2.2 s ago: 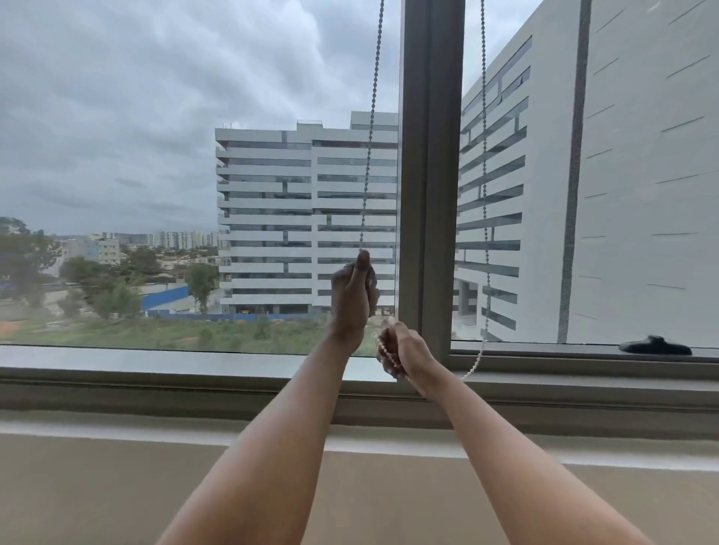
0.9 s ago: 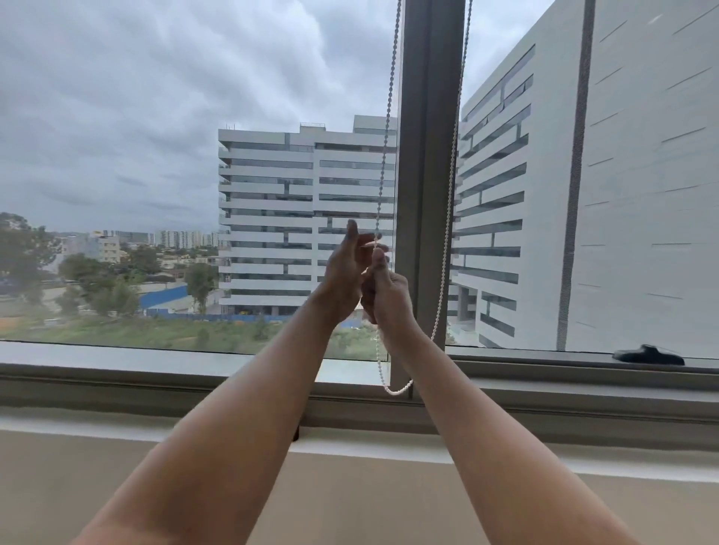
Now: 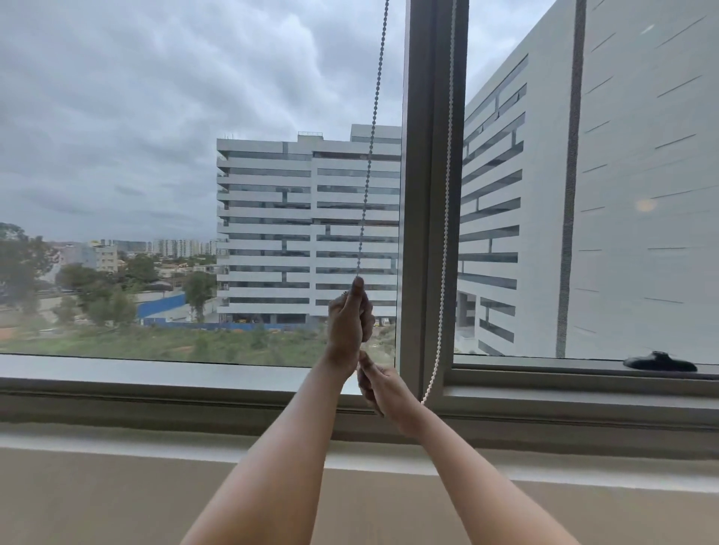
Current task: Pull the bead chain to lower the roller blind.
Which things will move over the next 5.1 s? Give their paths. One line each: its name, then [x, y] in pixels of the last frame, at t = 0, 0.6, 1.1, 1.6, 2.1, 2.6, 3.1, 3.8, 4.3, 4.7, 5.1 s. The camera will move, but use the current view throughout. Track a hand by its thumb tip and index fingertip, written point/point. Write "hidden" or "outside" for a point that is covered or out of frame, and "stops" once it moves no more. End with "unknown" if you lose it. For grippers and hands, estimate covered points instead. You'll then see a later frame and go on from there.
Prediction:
white bead chain loop: [363, 225] [380, 224] [394, 195] [391, 134] [370, 208] [367, 232] [373, 248] [384, 171] [369, 155] [362, 220] [363, 239]
left hand: [360, 281]/[363, 318] [371, 338]/[368, 371] [350, 307]/[385, 338] [390, 151]/[404, 164] [369, 232]/[377, 246] [357, 333]/[366, 348] [363, 335]/[372, 350] [355, 158]/[380, 173] [372, 165]/[375, 193] [361, 253]/[367, 279] [358, 327]/[361, 353]
right hand: [358, 351]/[368, 385] [389, 249]/[369, 259] [388, 205]/[384, 244] [384, 216]/[379, 247] [365, 286]/[370, 316] [359, 381]/[368, 412] [372, 221]/[358, 226] [380, 180]/[367, 211] [366, 221]/[345, 223] [357, 304]/[350, 310] [354, 371]/[361, 384]

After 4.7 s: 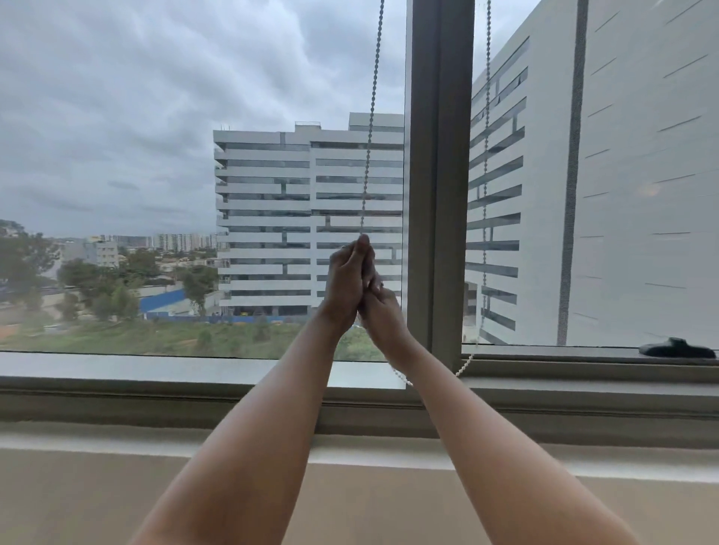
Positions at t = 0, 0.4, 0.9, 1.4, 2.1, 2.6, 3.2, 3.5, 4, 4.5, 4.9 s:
white bead chain loop: [364, 202] [366, 224] [365, 215] [390, 225] [384, 228] [388, 235] [374, 210] [381, 213] [392, 224] [365, 234] [364, 247]
left hand: [364, 238]/[371, 267] [362, 318]/[365, 346] [359, 320]/[366, 347] [389, 330]/[391, 357] [392, 73]/[414, 98] [381, 98]/[392, 121] [368, 301]/[378, 323] [371, 332]/[381, 354] [383, 334]/[391, 356] [355, 333]/[364, 357] [353, 338]/[364, 364]
right hand: [361, 294]/[354, 301] [358, 364]/[366, 378] [375, 371]/[372, 386] [400, 125]/[381, 154] [388, 108]/[380, 151] [380, 139]/[366, 158] [367, 331]/[364, 342] [368, 362]/[355, 368] [378, 361]/[366, 374] [388, 382]/[383, 386] [356, 407]/[370, 406]

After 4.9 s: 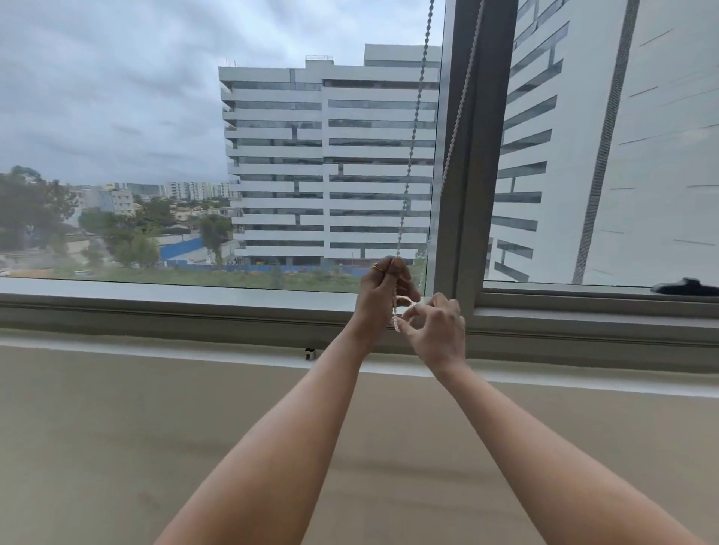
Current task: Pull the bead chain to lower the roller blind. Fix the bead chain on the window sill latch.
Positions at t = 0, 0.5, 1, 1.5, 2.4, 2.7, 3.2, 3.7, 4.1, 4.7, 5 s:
white bead chain loop: [408, 180] [384, 185] [375, 193] [376, 205] [393, 200] [388, 196] [398, 192] [402, 192] stops
black oblong chain weight: [342, 346] [342, 346] [342, 346] [343, 346] [379, 312] [385, 308] [385, 298] [388, 295] [386, 301] [393, 305] [396, 308]
left hand: [398, 258]/[408, 278] [337, 305]/[340, 307] [334, 342]/[329, 341] [351, 345]/[339, 341] [387, 306]/[382, 304] [388, 306]/[388, 303] [383, 297]/[378, 287] [392, 297]/[380, 283] [374, 271]/[394, 283] [385, 269]/[412, 288] [383, 272]/[415, 294]
right hand: [395, 319]/[406, 320] [358, 309]/[367, 314] [353, 292]/[360, 300] [356, 287]/[362, 293] [368, 292]/[371, 290] [372, 295]/[374, 284] [373, 296]/[374, 281] [378, 293]/[378, 281] [378, 295]/[375, 281] [383, 293]/[379, 281] [385, 294]/[379, 288]

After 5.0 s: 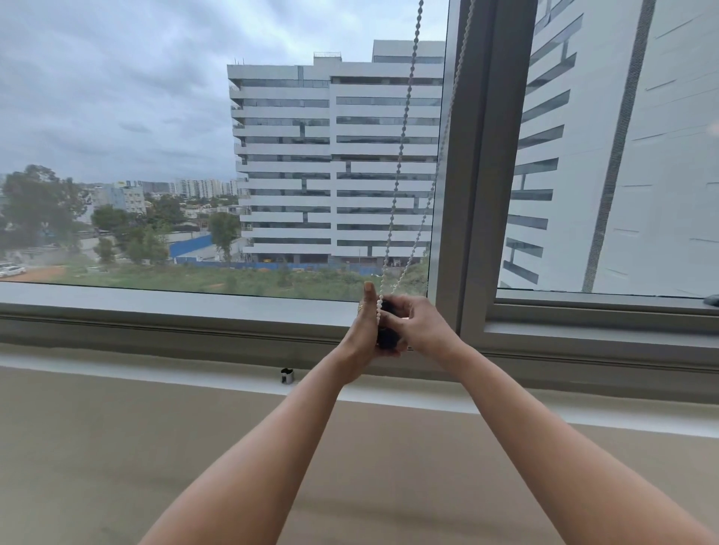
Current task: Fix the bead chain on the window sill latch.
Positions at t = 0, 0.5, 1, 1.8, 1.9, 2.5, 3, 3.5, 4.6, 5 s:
white bead chain loop: [398, 174] [403, 168] [404, 170] [370, 181] [363, 183] [322, 184] [344, 183] [390, 176] [410, 175] [435, 176]
black oblong chain weight: [386, 328] [374, 322] [363, 314] [307, 301] [301, 301] [286, 302] [311, 299] [351, 310] [356, 311] [357, 309]
small silver clip cap: [286, 375] [286, 375] [286, 375] [286, 375] [286, 375] [290, 370] [337, 292] [350, 272] [354, 278] [357, 274]
left hand: [370, 281]/[411, 309] [360, 276]/[386, 282] [374, 298]/[377, 291] [323, 288]/[316, 280] [314, 288]/[310, 279] [299, 288]/[296, 282] [324, 290]/[326, 281] [367, 302]/[363, 300] [374, 302]/[370, 303] [379, 301]/[377, 297]
right hand: [373, 309]/[367, 301] [361, 304]/[359, 285] [357, 307]/[352, 292] [308, 358]/[302, 357] [302, 364]/[286, 363] [301, 367]/[286, 372] [337, 295]/[339, 288] [360, 281]/[355, 261] [358, 287]/[355, 274] [363, 281]/[353, 264]

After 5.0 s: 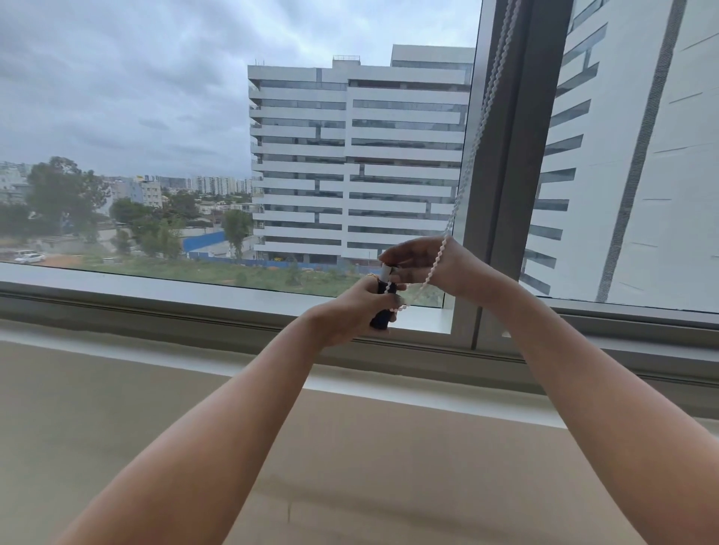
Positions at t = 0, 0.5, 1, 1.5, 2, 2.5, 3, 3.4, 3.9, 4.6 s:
white bead chain loop: [467, 180] [519, 190] [531, 188] [532, 180] [521, 176] [514, 179] [430, 192] [417, 198] [426, 196] [455, 193]
black oblong chain weight: [383, 307] [383, 298] [387, 292] [387, 289] [389, 294] [391, 308] [391, 345] [391, 355] [397, 355] [421, 368]
small silver clip cap: [386, 272] [386, 265] [390, 259] [391, 258] [388, 263] [391, 280] [392, 319] [392, 329] [398, 331] [425, 339]
left hand: [405, 300]/[404, 295] [394, 264]/[401, 276] [398, 286]/[401, 279] [400, 288]/[396, 277] [403, 292]/[396, 279] [404, 308]/[396, 296] [406, 345]/[395, 328] [404, 356]/[395, 338] [410, 358]/[400, 341] [425, 350]/[417, 339]
right hand: [392, 279]/[382, 263] [387, 265]/[378, 253] [390, 259]/[384, 249] [384, 252]/[384, 244] [379, 256]/[382, 250] [390, 263]/[388, 268] [393, 304]/[395, 309] [397, 317]/[396, 315] [401, 319]/[403, 319] [430, 323]/[423, 327]

